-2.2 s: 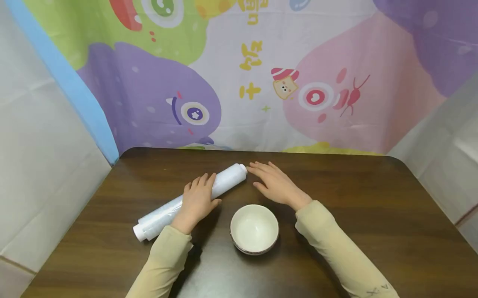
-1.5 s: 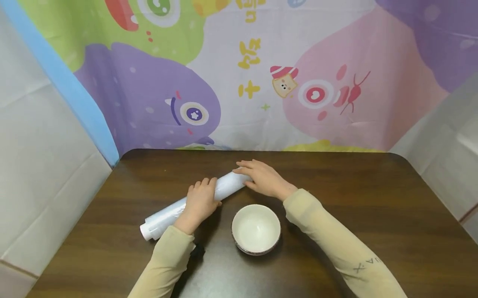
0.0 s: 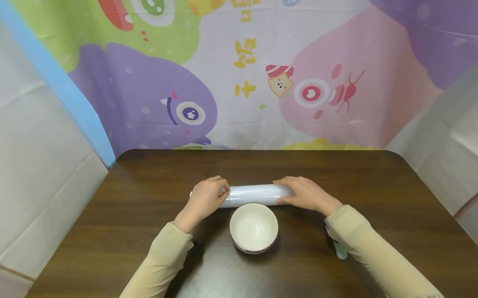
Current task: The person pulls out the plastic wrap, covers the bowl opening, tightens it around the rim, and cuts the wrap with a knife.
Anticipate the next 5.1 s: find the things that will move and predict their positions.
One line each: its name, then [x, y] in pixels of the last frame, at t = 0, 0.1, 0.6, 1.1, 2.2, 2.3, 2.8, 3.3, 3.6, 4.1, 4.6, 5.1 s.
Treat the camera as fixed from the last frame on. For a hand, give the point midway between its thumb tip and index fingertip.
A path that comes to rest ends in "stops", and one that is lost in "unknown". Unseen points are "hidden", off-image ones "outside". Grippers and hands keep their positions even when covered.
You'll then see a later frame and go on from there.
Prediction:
left hand: [226, 189] [228, 188] [231, 177] [231, 178] [221, 179] [221, 178] [220, 163] [220, 152] [220, 145] [216, 149] [208, 175] [200, 225]
right hand: [271, 189] [273, 190] [266, 185] [258, 181] [268, 181] [268, 179] [269, 165] [273, 154] [275, 147] [277, 150] [282, 186] [279, 237]

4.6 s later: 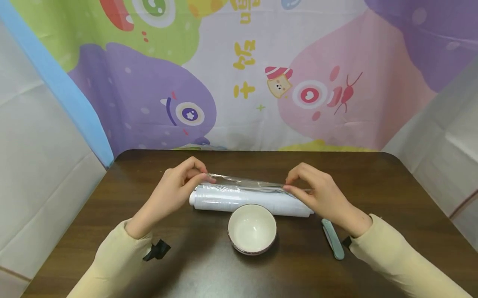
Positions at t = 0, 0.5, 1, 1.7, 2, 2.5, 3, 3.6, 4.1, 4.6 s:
left hand: [207, 175] [200, 225] [204, 246] [221, 223] [223, 223] [223, 226] [213, 222] [219, 222] [225, 220] [227, 222]
right hand: [281, 186] [278, 237] [275, 251] [273, 236] [272, 236] [271, 235] [277, 234] [275, 230] [271, 228] [267, 228]

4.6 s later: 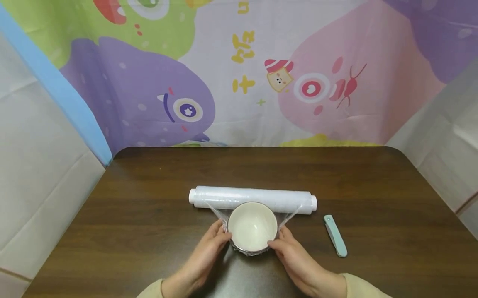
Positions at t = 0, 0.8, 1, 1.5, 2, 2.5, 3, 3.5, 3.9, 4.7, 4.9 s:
roll of plastic wrap: [252, 199] [252, 199] [252, 199] [252, 199] [252, 199] [252, 199] [253, 199] [256, 201] [265, 202] [274, 214] [275, 221]
left hand: [227, 221] [234, 223] [237, 224] [236, 228] [238, 228] [238, 227] [236, 227] [236, 228] [236, 224] [227, 216] [224, 215]
right hand: [269, 226] [267, 225] [268, 225] [270, 226] [278, 197] [265, 178] [263, 189] [266, 193] [275, 195] [283, 215] [283, 221]

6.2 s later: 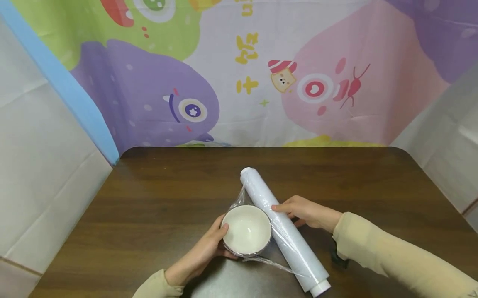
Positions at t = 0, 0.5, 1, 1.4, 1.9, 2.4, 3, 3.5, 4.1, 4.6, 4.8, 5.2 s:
roll of plastic wrap: [278, 223] [286, 224] [289, 223] [289, 223] stops
cream ceramic bowl: [246, 231] [251, 227] [252, 223] [249, 221] [248, 214] stops
mint green folding knife: [342, 242] [342, 242] [342, 242] [342, 242] [342, 242] [342, 242] [342, 242] [342, 242] [341, 237] [333, 230] [323, 219] [296, 203]
left hand: [229, 213] [234, 208] [236, 203] [235, 201] [233, 194] [234, 195] [229, 196] [236, 189] [247, 189] stops
right hand: [269, 209] [277, 209] [281, 211] [280, 212] [279, 207] [280, 207] [297, 199] [321, 208] [324, 217] [313, 212] [304, 200] [286, 181]

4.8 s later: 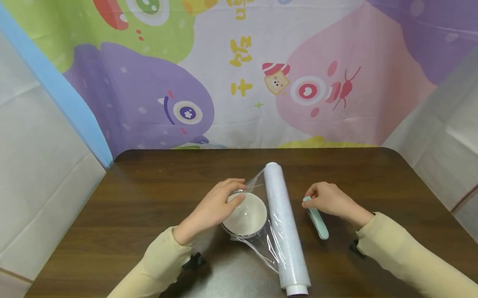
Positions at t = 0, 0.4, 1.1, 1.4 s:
mint green folding knife: [316, 218] [291, 202] [263, 191] [258, 190]
right hand: [299, 200] [281, 182] [261, 172] [257, 172]

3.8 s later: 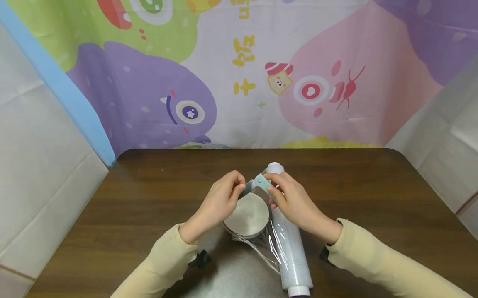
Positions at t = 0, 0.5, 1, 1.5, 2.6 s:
mint green folding knife: [261, 182] [260, 186] [260, 186] [261, 194] [275, 164]
left hand: [241, 184] [240, 186] [240, 184] [244, 185] [245, 160]
right hand: [260, 182] [258, 186] [259, 185] [261, 192] [276, 166]

